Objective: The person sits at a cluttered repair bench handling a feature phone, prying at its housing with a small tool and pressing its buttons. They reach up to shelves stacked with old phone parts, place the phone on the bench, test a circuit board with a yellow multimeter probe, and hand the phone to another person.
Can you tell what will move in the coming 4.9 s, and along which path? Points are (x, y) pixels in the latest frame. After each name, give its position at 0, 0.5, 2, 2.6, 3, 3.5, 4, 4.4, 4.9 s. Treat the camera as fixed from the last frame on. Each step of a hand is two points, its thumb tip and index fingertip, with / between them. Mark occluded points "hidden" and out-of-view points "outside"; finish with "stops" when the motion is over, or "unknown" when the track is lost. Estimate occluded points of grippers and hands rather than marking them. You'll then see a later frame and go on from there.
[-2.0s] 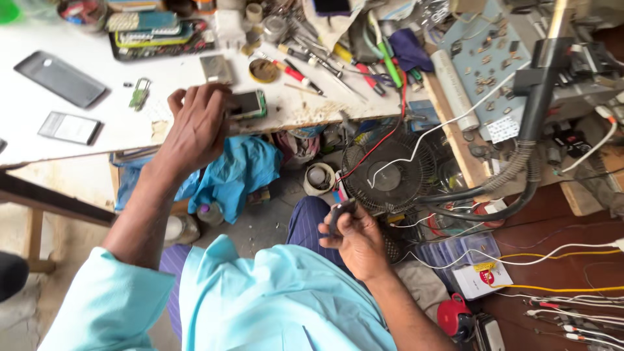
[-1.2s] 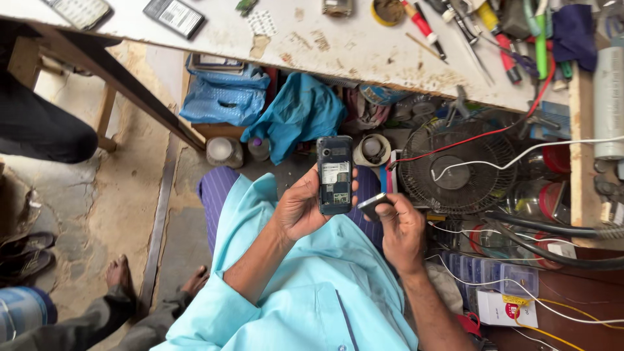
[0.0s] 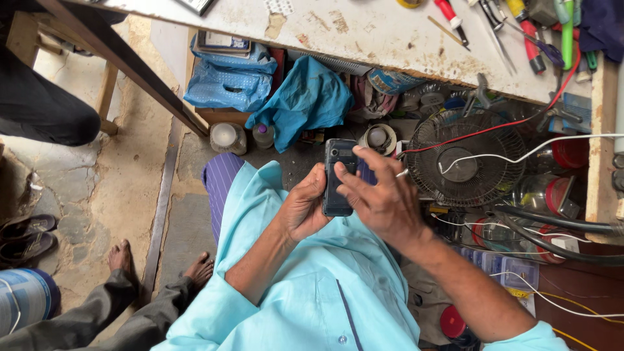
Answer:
feature phone with exposed green board: (339, 177) (341, 169) (385, 5) outside outside outside outside outside outside
metal tweezers: (497, 43) (497, 43) (497, 43) outside (450, 5) (448, 5) (444, 8) (441, 11) (440, 11)
left hand: (317, 172)/(334, 167) (346, 187)/(331, 159) (393, 41)/(385, 14) (386, 3)/outside (386, 5)/outside (386, 5)/outside (380, 9)/outside (378, 12)/outside (378, 13)/outside
right hand: (337, 196)/(337, 167) (340, 198)/(342, 171) (560, 29)/(562, 11) outside outside outside (412, 1)/outside stops

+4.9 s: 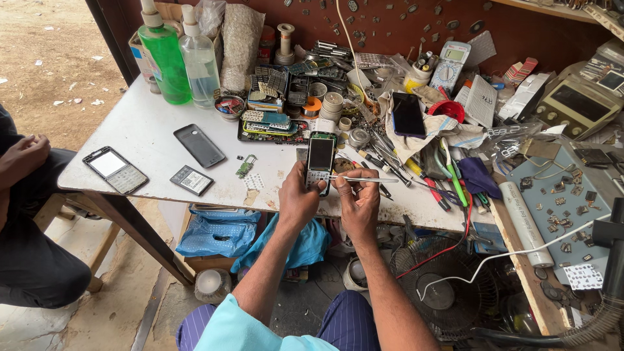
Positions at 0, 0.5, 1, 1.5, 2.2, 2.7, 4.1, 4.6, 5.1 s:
metal tweezers: (365, 179) (364, 181) (364, 181) (364, 181) (363, 181) (363, 182) (408, 179) (412, 191) (412, 191)
left hand: (323, 183)/(314, 168) (323, 184)/(316, 169) (322, 184)/(315, 170) (322, 184)/(314, 171) (322, 185)/(314, 171) (321, 185)/(313, 172) (326, 183)/(319, 170) (327, 185)/(319, 171) (325, 191)/(307, 154)
right hand: (340, 179)/(349, 175) (340, 181)/(349, 177) (340, 181)/(349, 176) (340, 181)/(349, 176) (338, 182)/(348, 177) (338, 182)/(348, 177) (418, 192)/(422, 177) (363, 183)/(364, 168) (338, 185)/(336, 172)

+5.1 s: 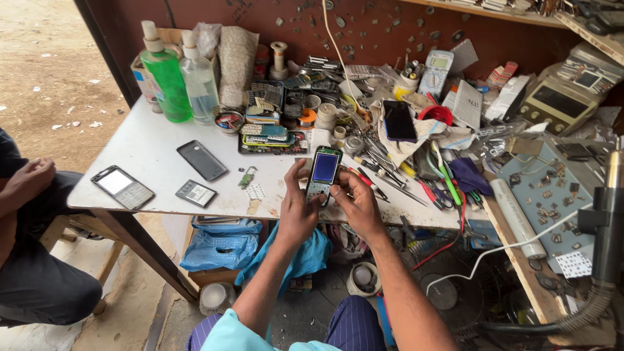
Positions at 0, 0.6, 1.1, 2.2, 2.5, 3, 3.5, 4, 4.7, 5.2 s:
feature phone with exposed green board: (323, 175) (329, 182) (339, 234) (325, 268) (317, 282) (313, 280) (322, 266) (320, 274) (318, 258) (325, 254)
black phone battery: hidden hidden hidden hidden hidden (318, 283) (337, 272) (321, 278) hidden hidden
left hand: (321, 195)/(303, 160) (338, 208)/(326, 177) (345, 262)/(337, 233) (312, 270)/(321, 264) (305, 284)/(309, 280) (293, 277)/(305, 273) (298, 259)/(324, 252) (296, 267)/(326, 261) (316, 272)/(311, 258) (331, 274)/(323, 242)
right hand: (334, 189)/(331, 177) (339, 193)/(334, 183) (351, 254)/(342, 240) (328, 299)/(338, 259) (320, 309)/(327, 275) (321, 305)/(331, 295) (335, 279)/(347, 250) (317, 292)/(322, 257) (319, 306)/(326, 263) (359, 269)/(365, 239)

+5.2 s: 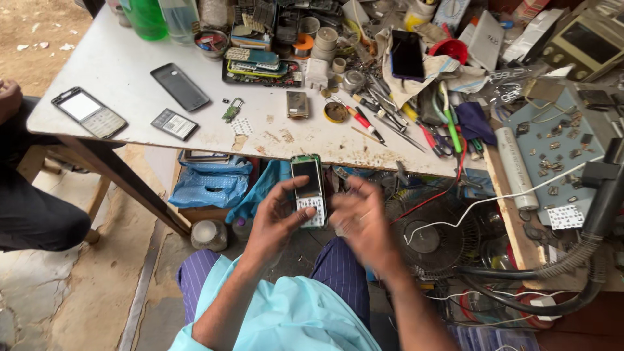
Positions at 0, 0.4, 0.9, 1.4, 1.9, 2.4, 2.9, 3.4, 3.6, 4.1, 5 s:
feature phone with exposed green board: (309, 191) (313, 135) (314, 101) stops
metal tweezers: (403, 135) (403, 135) (397, 106) (366, 114) (365, 115) (363, 115) stops
left hand: (314, 211)/(308, 180) (321, 156)/(308, 113) (321, 117)/(300, 69) (321, 116)/(293, 67) (322, 117)/(293, 67) (320, 118)/(294, 68) (319, 119)/(294, 67) (319, 120)/(295, 71) stops
right hand: (344, 207)/(353, 179) (413, 146)/(418, 128) (378, 115)/(384, 102) (346, 115)/(352, 109) (344, 115)/(350, 110) (342, 116)/(348, 111) (339, 117)/(346, 111) stops

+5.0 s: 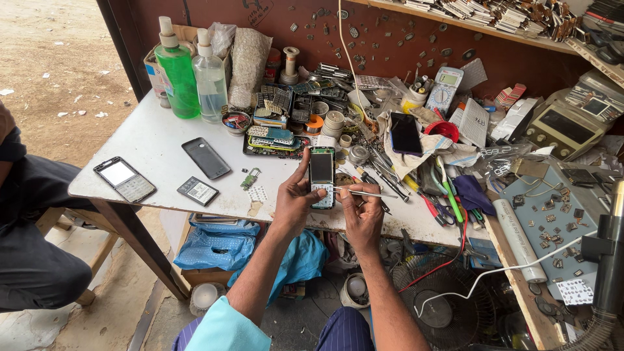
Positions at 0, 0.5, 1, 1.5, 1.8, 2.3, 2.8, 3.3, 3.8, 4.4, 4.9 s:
feature phone with exposed green board: (322, 177) (322, 178) (323, 178) (324, 178) (323, 178) (326, 182) (327, 184) (327, 193) (331, 187) (327, 172) (326, 173)
metal tweezers: (367, 193) (367, 193) (367, 193) (368, 194) (369, 194) (413, 201) (411, 205) (413, 210) stops
left hand: (326, 193)/(305, 151) (327, 193)/(307, 151) (326, 194)/(307, 151) (327, 194)/(306, 151) (327, 195)/(307, 149) (326, 197)/(313, 151) (326, 198)/(315, 151) (324, 212)/(322, 157) (329, 204)/(318, 155) (330, 188)/(313, 143) (328, 187)/(312, 143)
right hand: (345, 193)/(352, 187) (345, 194)/(353, 188) (345, 194)/(353, 187) (345, 194)/(353, 188) (347, 194)/(355, 188) (405, 203)/(401, 192) (421, 217)/(425, 210) (381, 192)/(377, 185) (365, 194)/(361, 185) (360, 194)/(361, 184) (334, 189)/(337, 184)

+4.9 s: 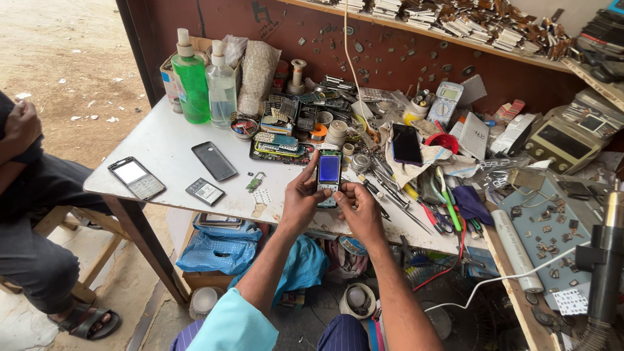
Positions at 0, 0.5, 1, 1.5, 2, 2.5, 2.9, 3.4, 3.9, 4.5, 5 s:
left hand: (330, 192)/(315, 150) (331, 194)/(318, 152) (331, 194)/(320, 153) (331, 194)/(320, 154) (332, 194)/(321, 154) (331, 195)/(320, 154) (331, 196)/(320, 155) (334, 197)/(329, 158) (335, 196)/(332, 159) (333, 196)/(339, 186) (332, 197)/(337, 185)
right hand: (336, 195)/(339, 189) (336, 193)/(339, 192) (336, 195)/(339, 193) (336, 195)/(338, 195) (336, 195)/(339, 195) (336, 196)/(340, 195) (337, 193)/(346, 180) (335, 191)/(348, 168) stops

